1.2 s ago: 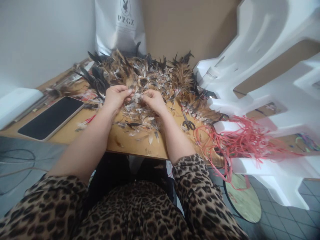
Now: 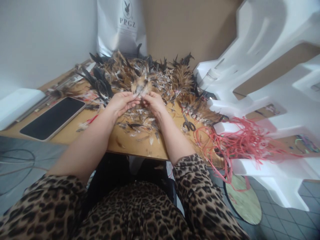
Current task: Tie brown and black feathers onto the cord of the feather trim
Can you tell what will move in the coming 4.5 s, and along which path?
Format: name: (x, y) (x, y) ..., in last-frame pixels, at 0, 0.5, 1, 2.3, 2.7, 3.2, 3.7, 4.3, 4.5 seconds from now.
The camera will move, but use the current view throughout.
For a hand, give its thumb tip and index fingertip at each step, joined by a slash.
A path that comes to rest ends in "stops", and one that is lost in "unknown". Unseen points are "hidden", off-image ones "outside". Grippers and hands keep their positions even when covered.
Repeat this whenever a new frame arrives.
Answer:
small bunch of brown feathers: (141, 87) (141, 88) (140, 88) (138, 88) (139, 88) (137, 87) (134, 86) (142, 88) (143, 88)
right hand: (140, 93)/(146, 98) (137, 95)/(143, 99) (138, 95)/(144, 99) (139, 95)/(141, 96) (139, 92)/(141, 94) (137, 93)/(140, 96) (145, 98)/(146, 101) (141, 93)/(145, 98) (141, 93)/(144, 97)

